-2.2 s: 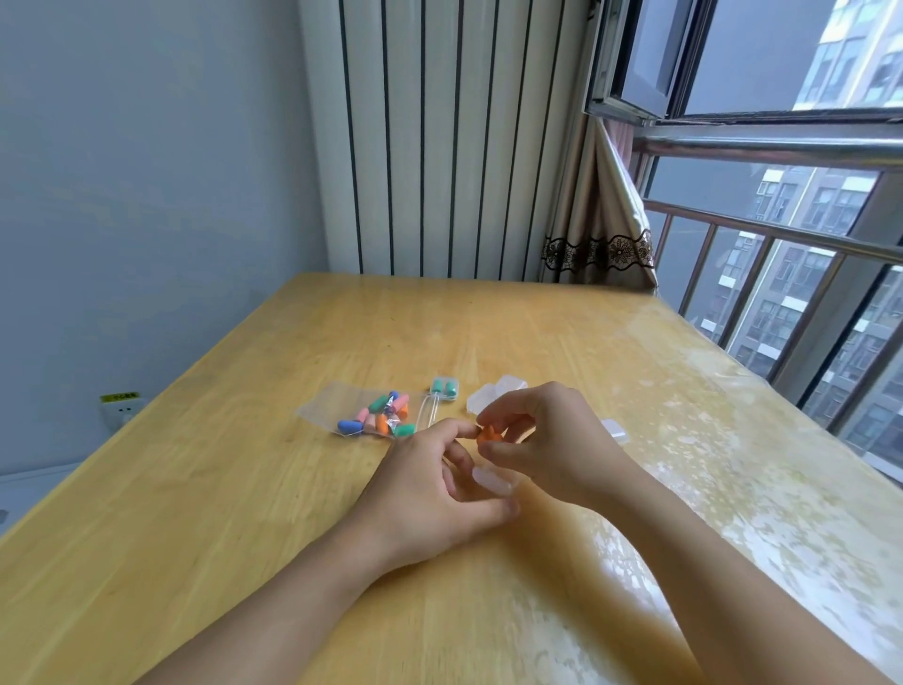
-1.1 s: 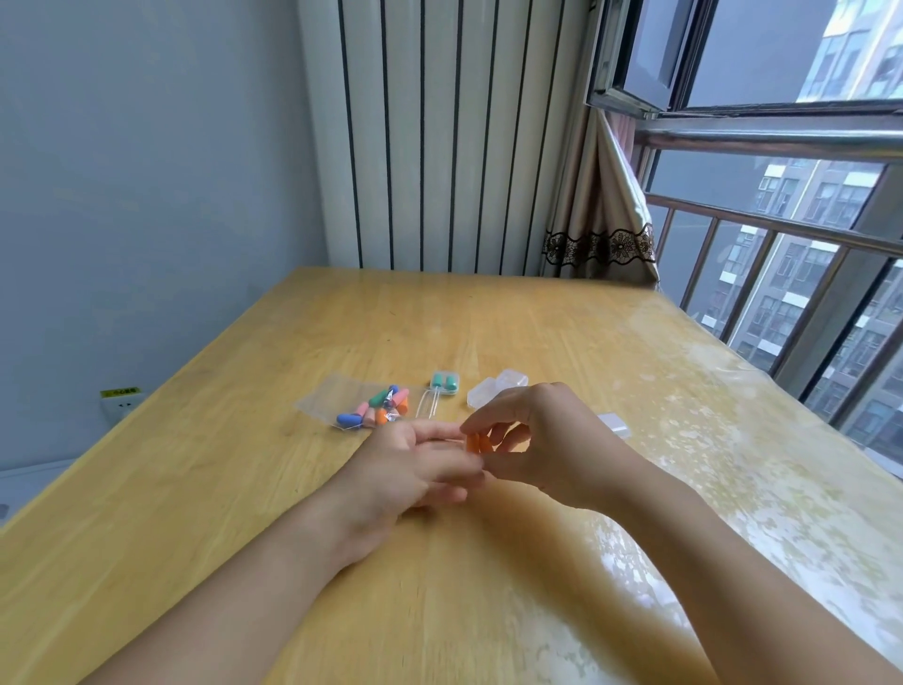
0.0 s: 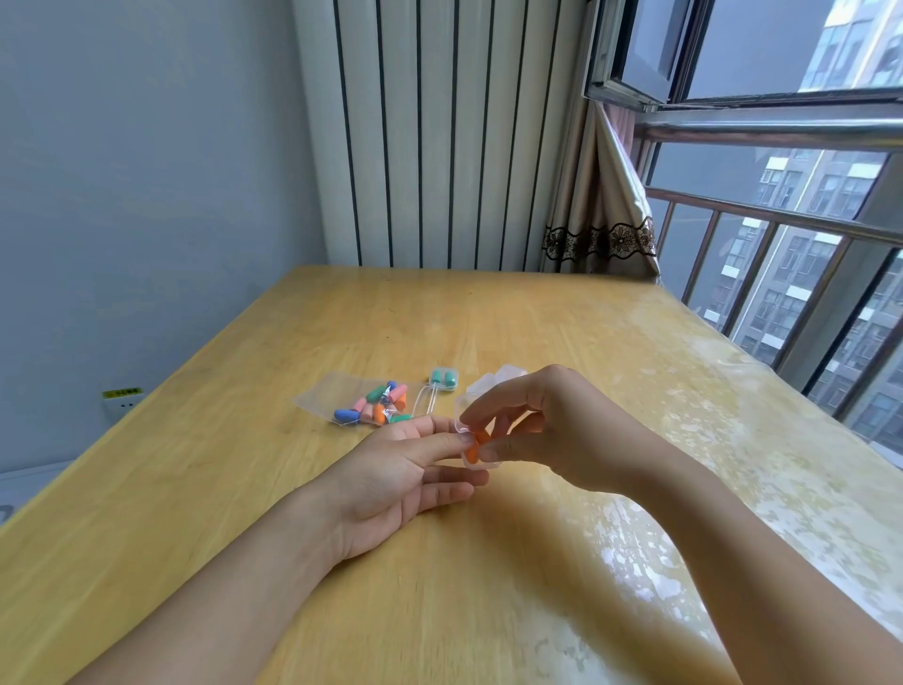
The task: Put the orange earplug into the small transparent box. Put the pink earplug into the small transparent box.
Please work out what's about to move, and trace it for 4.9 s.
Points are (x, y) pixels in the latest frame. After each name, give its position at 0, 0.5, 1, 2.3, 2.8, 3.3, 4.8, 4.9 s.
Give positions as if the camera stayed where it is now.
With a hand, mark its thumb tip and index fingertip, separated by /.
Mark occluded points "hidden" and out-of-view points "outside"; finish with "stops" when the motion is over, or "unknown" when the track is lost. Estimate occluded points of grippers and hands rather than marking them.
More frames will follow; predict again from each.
round clear plastic box: (473, 446) (471, 443) (468, 443) (429, 350) (416, 374) stops
pair of orange earplugs: (476, 446) (471, 445) (468, 446) (429, 350) (416, 373) stops
clear bag of colorful earplugs: (365, 401) (365, 401) (365, 401) (378, 401) (382, 401) (387, 400) (363, 396) (363, 396)
rectangular clear hinged box: (480, 387) (480, 387) (480, 387) (480, 387) (480, 387) (485, 394) (434, 412) (433, 416)
left hand: (481, 432)/(488, 431) (473, 425)/(488, 415) (468, 429)/(473, 417) (390, 405)/(380, 374) (378, 420)/(393, 392) (418, 413)/(430, 394) (470, 415)/(461, 398) (470, 423)/(461, 406)
right hand: (483, 454)/(464, 426) (481, 449)/(460, 423) (473, 450)/(469, 392) (436, 359)/(432, 347) (518, 356)/(495, 332) (488, 402)/(474, 369) (463, 422)/(442, 428) (464, 426)/(445, 430)

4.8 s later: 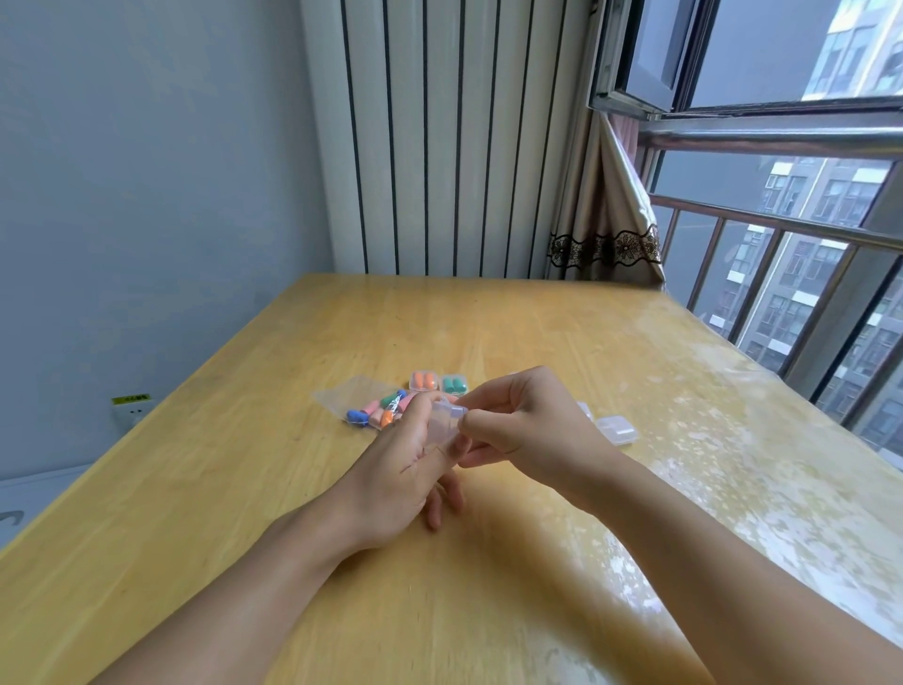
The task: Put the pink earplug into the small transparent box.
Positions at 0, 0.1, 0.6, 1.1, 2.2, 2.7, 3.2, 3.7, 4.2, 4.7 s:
rectangular clear hinged box: (447, 422) (446, 426) (451, 432) (442, 412) hidden hidden hidden (455, 469) (468, 462) (461, 465)
left hand: (479, 423)/(469, 407) (479, 432)/(469, 414) (485, 445)/(473, 423) (473, 424)/(486, 406) (472, 458)/(432, 495) (463, 467)/(459, 474) (456, 452)/(443, 475) (441, 446)/(423, 497) (451, 477)/(429, 496) (366, 393)/(354, 386)
right hand: (472, 430)/(451, 436) (473, 434)/(454, 438) (477, 443)/(469, 454) (464, 447)/(443, 398) (466, 461)/(458, 450) (472, 463)/(466, 455) (467, 468)/(464, 455) (457, 482)/(486, 448) (492, 446)/(484, 430) (483, 399)/(468, 405)

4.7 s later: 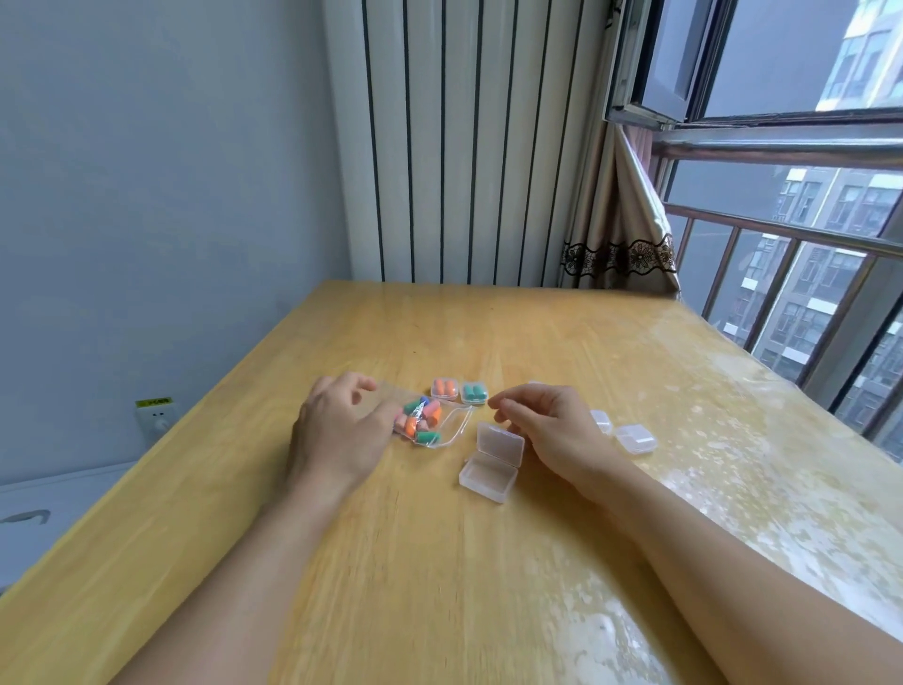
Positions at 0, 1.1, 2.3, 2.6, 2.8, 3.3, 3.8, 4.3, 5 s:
orange foam earplug: (411, 427) (433, 429) (434, 426) (434, 424) (436, 426) (434, 423) (439, 417) (449, 421) (497, 399)
orange foam earplug: (435, 417) hidden (448, 412) (451, 414) (446, 414) (442, 417) (445, 410) (454, 415) (492, 378)
green foam earplug: (426, 438) (450, 435) (449, 433) (448, 430) (446, 434) (440, 440) (438, 431) (442, 434) (428, 424)
left hand: (392, 399)/(380, 392) (405, 429)/(402, 391) (419, 430)/(424, 424) (420, 429)/(425, 424) (422, 430)/(426, 425) (425, 432)/(423, 427) (424, 428)/(420, 425) (430, 421)/(425, 419) (401, 405)/(395, 386)
right hand: (504, 407)/(490, 412) (444, 415)/(441, 399) (459, 417)/(466, 405) (449, 405)/(454, 408) (444, 420)/(453, 420) (444, 429)/(445, 425) (447, 419)/(451, 417) (457, 434)/(452, 418) (494, 385)/(489, 387)

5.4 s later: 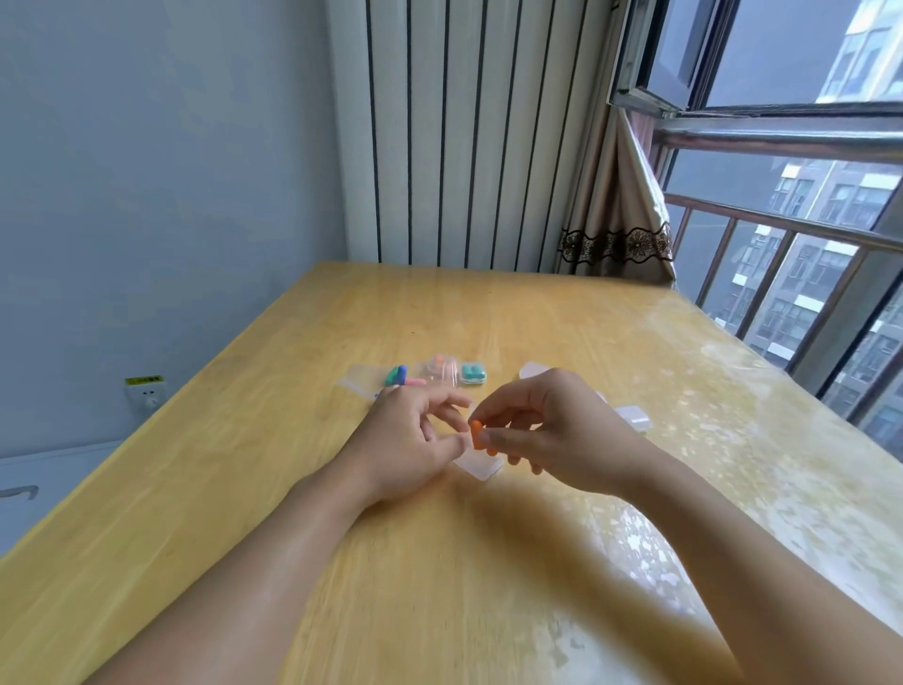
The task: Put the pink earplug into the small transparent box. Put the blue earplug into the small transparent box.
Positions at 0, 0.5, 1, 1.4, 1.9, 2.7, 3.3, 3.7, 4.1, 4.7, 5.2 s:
clear bag of colorful earplugs: (395, 379) (395, 379) (395, 379) (395, 379) (395, 379) (395, 379) (395, 379) (395, 379) (395, 379) (395, 379) (421, 390)
rectangular clear hinged box: (481, 462) (499, 455) (497, 457) (499, 456) (498, 454) (501, 454) (503, 463) (497, 417) (499, 419) (513, 401) (503, 389)
orange foam earplug: (478, 436) (507, 466) (500, 463) (499, 464) (494, 462) (488, 461) (496, 464) (503, 417) (505, 419) (519, 403) (498, 384)
orange foam earplug: (476, 425) (489, 439) (503, 453) (513, 464) (511, 446) (507, 466) (511, 464) (515, 416) (517, 418) (510, 397) (506, 384)
left hand: (464, 436)/(476, 400) (489, 466)/(470, 455) (488, 421)/(491, 440) (489, 434)/(498, 436) (485, 440)/(492, 440) (483, 475)/(508, 422) (502, 483)/(496, 463) (508, 440)/(489, 409) (498, 429)/(496, 408) (459, 405)/(432, 371) (449, 416)/(419, 415)
right hand: (482, 436)/(476, 431) (507, 452)/(520, 466) (498, 447)/(513, 467) (487, 448)/(508, 468) (519, 448)/(503, 440) (534, 477)/(521, 435) (520, 487)/(509, 466) (496, 433)/(501, 414) (495, 430)/(504, 418) (503, 411)/(528, 409) (528, 376)/(520, 362)

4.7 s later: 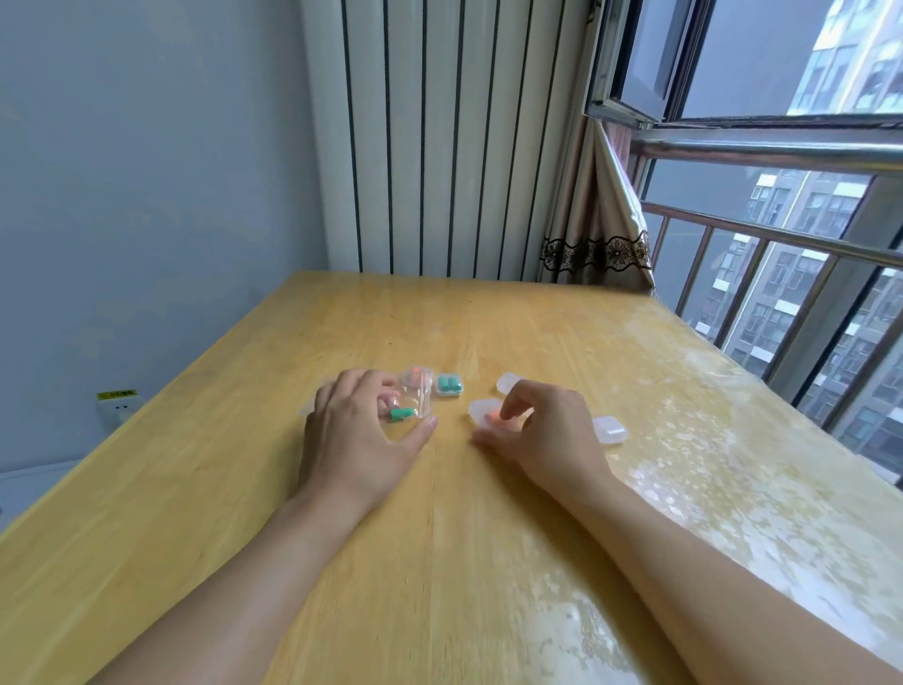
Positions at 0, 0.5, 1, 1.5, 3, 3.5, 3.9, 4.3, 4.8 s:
orange foam earplug: (494, 417) (473, 397) stops
round clear plastic box: (509, 383) (508, 389) (492, 435) hidden (469, 442) (461, 446) (456, 441) (456, 443) (469, 438)
left hand: (433, 419)/(405, 385) (423, 431)/(391, 430) (434, 428)/(404, 408) (406, 414)/(406, 422) (468, 460)/(465, 419) (474, 472)/(466, 425) (463, 459)/(454, 428) (466, 458)/(458, 430) (451, 438)/(463, 429)
right hand: (478, 425)/(503, 421) (505, 388)/(497, 373) (478, 451)/(477, 416) (428, 423)/(408, 416) (468, 469)/(477, 474) (476, 444)/(473, 462) (459, 440)/(458, 459) (470, 446)/(464, 472) (489, 418)/(472, 425)

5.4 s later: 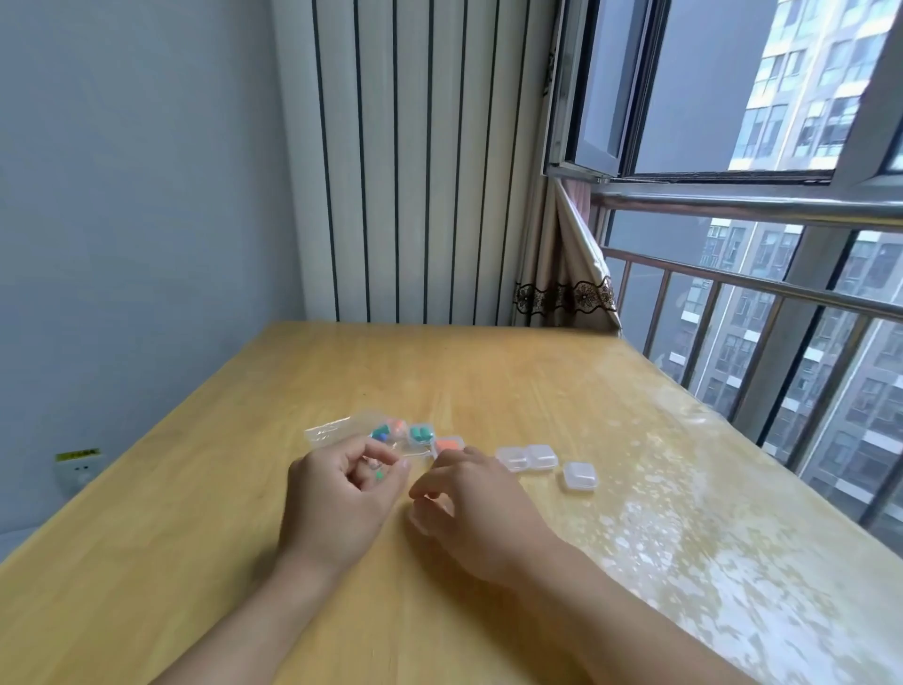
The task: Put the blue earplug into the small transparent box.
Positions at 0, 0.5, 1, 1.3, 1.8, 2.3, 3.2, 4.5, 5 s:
clear bag of colorful earplugs: (368, 438) (374, 446) (355, 468) (358, 472) (364, 474) (368, 474) (374, 483) stops
round clear plastic box: (422, 514) hidden hidden hidden (424, 534) stops
green foam earplug: (378, 473) (377, 470) (372, 482) (376, 485) (386, 485) (380, 484) (377, 480) (400, 459) (402, 464)
left hand: (402, 462)/(393, 475) (358, 458)/(367, 472) (309, 451)/(313, 432) (329, 470)/(356, 474) (329, 471)/(363, 456) (354, 460)/(370, 447) (350, 465)/(376, 474) (369, 479)/(377, 477) (388, 480)/(380, 485)
right hand: (416, 498)/(405, 494) (400, 468)/(398, 480) (379, 481)/(387, 446) (385, 490)/(382, 463) (382, 496)/(382, 458) (377, 487)/(392, 489) (386, 495)/(376, 472) (395, 471)/(408, 485) (395, 485)/(407, 486)

